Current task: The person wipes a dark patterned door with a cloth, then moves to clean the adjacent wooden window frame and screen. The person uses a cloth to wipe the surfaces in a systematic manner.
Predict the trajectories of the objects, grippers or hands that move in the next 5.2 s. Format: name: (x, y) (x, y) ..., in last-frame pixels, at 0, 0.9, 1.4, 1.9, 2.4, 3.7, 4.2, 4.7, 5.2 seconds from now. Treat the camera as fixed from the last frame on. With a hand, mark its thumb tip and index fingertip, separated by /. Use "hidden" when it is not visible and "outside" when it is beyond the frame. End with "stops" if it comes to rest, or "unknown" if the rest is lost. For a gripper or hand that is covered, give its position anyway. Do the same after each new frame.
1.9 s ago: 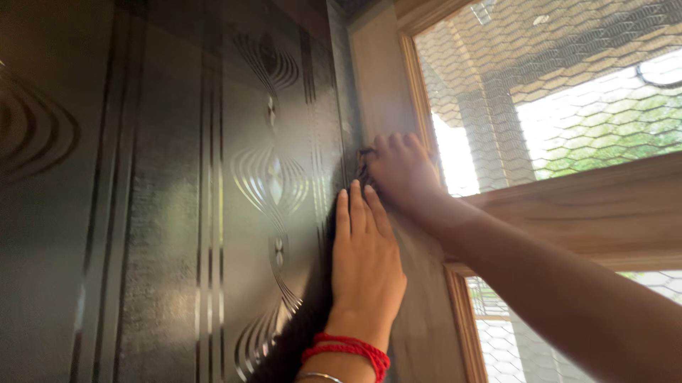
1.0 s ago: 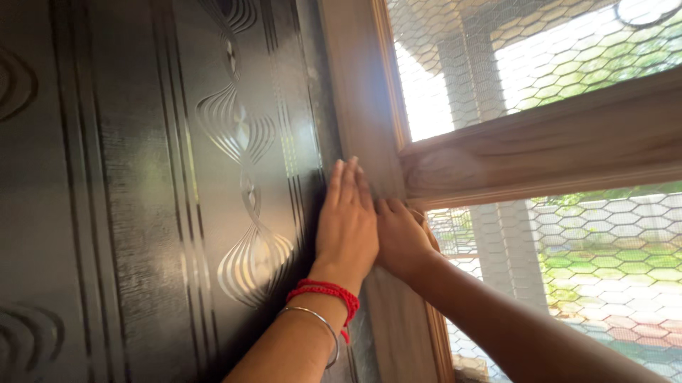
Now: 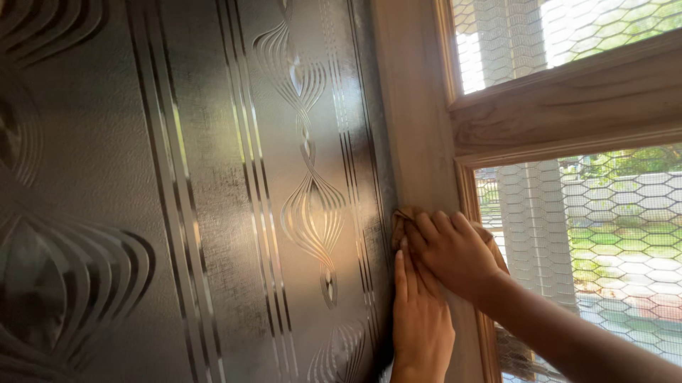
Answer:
brown patterned cloth: (426, 232) (422, 223) (489, 315) (427, 236) (467, 307) (494, 312) (475, 342) outside (486, 334)
left hand: (443, 302)/(421, 257) (438, 292)/(415, 246) (436, 293)/(419, 246) (433, 292)/(410, 250) (424, 283)/(404, 240) (438, 296)/(417, 255) (442, 296)/(419, 257) (447, 305)/(426, 263) (451, 303)/(426, 259)
right hand: (426, 244)/(414, 220) (423, 233)/(415, 203) (445, 333)/(441, 315) (430, 262)/(420, 219) (454, 341)/(461, 316) (453, 343)/(453, 317) (459, 369)/(458, 341) outside/(460, 382) (464, 349)/(462, 333)

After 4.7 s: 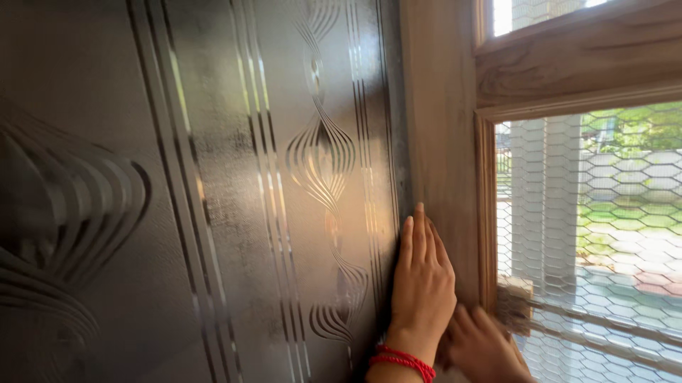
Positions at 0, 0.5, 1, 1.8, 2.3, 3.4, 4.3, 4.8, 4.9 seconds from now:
brown patterned cloth: (474, 343) (480, 291) outside (459, 364) outside (469, 371) outside outside outside
left hand: (446, 261)/(429, 219) (451, 258)/(430, 215) (444, 304)/(429, 268) (424, 333)/(405, 301) (432, 338)/(419, 301) (432, 331)/(417, 287) (428, 329)/(414, 286) (424, 335)/(408, 294) (426, 334)/(410, 294)
right hand: (450, 352)/(450, 332) (458, 303)/(457, 289) outside (417, 371)/(415, 360) outside (464, 374)/(462, 349) outside outside outside

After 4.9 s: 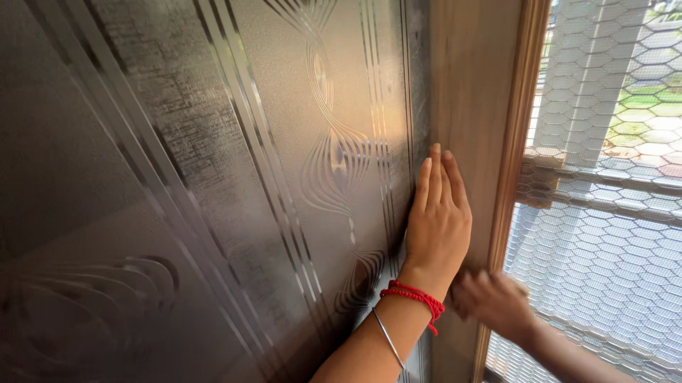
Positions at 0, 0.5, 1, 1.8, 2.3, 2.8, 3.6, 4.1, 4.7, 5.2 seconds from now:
brown patterned cloth: (474, 294) (500, 232) (487, 266) (474, 271) (474, 302) (471, 79) outside outside outside outside
left hand: (457, 196)/(444, 155) (461, 201)/(447, 157) (459, 212)/(443, 178) (449, 217)/(435, 183) (456, 215)/(440, 184) (492, 160)/(488, 92) outside outside outside outside
right hand: (470, 302)/(460, 284) (475, 241)/(470, 231) (457, 279)/(455, 270) (434, 280)/(429, 265) (443, 316)/(442, 309) (474, 88)/(472, 47) outside outside outside outside

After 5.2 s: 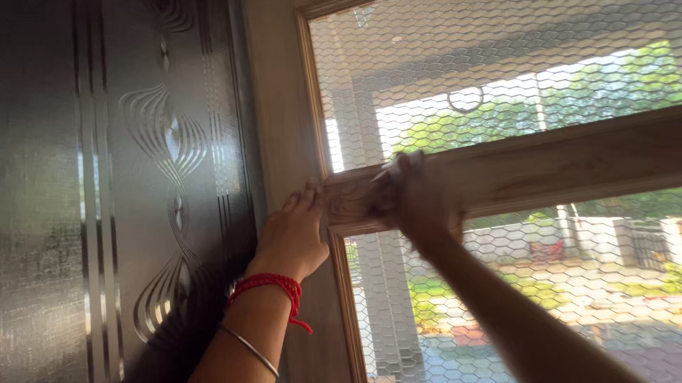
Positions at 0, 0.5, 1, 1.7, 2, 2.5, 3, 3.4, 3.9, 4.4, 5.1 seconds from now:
brown patterned cloth: (396, 191) (403, 228) (409, 219) (542, 198) (453, 192) (418, 181) (408, 176) (341, 204) (483, 168) (400, 189) (559, 157)
left hand: (313, 240)/(317, 188) (312, 239)/(323, 188) (312, 242)/(321, 187) (309, 231)/(318, 190) (305, 232)/(315, 187) (308, 234)/(314, 191) (320, 233)/(315, 188) (320, 233)/(314, 206) (316, 234)/(316, 192) stops
right hand: (378, 208)/(393, 165) (401, 252)/(388, 210) (402, 242)/(396, 207) (520, 194)/(535, 184) (443, 189)/(446, 165) (408, 184)/(410, 167) (388, 198)/(402, 168) (341, 196)/(331, 172) (480, 156)/(490, 155) (386, 195)/(394, 165) (484, 155)/(504, 149)

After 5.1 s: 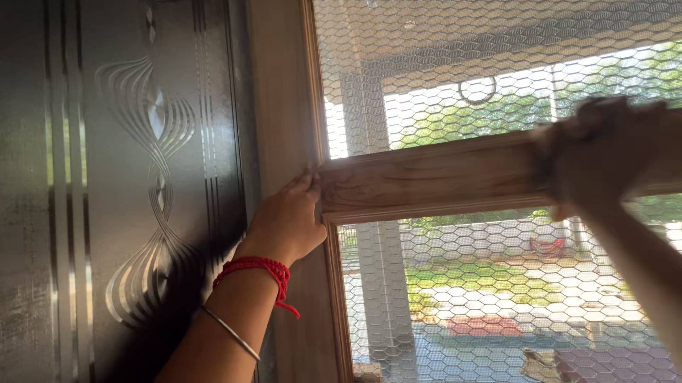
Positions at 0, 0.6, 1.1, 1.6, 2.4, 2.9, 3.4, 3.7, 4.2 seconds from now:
brown patterned cloth: (575, 151) (523, 182) (500, 180) (474, 200) (461, 197) (621, 172) (550, 152) (416, 170) (585, 145)
left hand: (310, 220)/(313, 176) (389, 224)/(366, 153) (384, 218)/(370, 160) (400, 222)/(359, 153) (404, 222)/(356, 156) (398, 221)/(358, 154) stops
right hand: (493, 145)/(515, 140) (511, 177)/(527, 174) (489, 183)/(495, 174) (456, 197)/(481, 190) (450, 185)/(469, 179) (591, 175)/(611, 161) (571, 122)/(550, 129) (415, 179)/(418, 139) (561, 137)/(572, 127)

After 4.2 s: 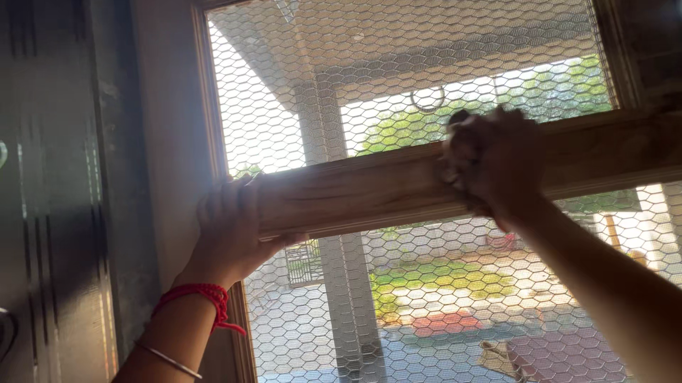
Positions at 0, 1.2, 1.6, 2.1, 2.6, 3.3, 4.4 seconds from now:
brown patterned cloth: (469, 157) (544, 153) (514, 156) (585, 152) (520, 171) outside outside
left hand: (301, 242)/(258, 173) (322, 240)/(259, 183) (379, 244)/(332, 178) (496, 214)/(444, 152) (505, 217)/(446, 155) (501, 220)/(453, 154) (671, 370)/(647, 300)
right hand: (449, 150)/(457, 140) (540, 147)/(544, 147) (497, 172)/(512, 166) (579, 155)/(592, 163) (503, 169)/(510, 156) (526, 171)/(535, 155) outside

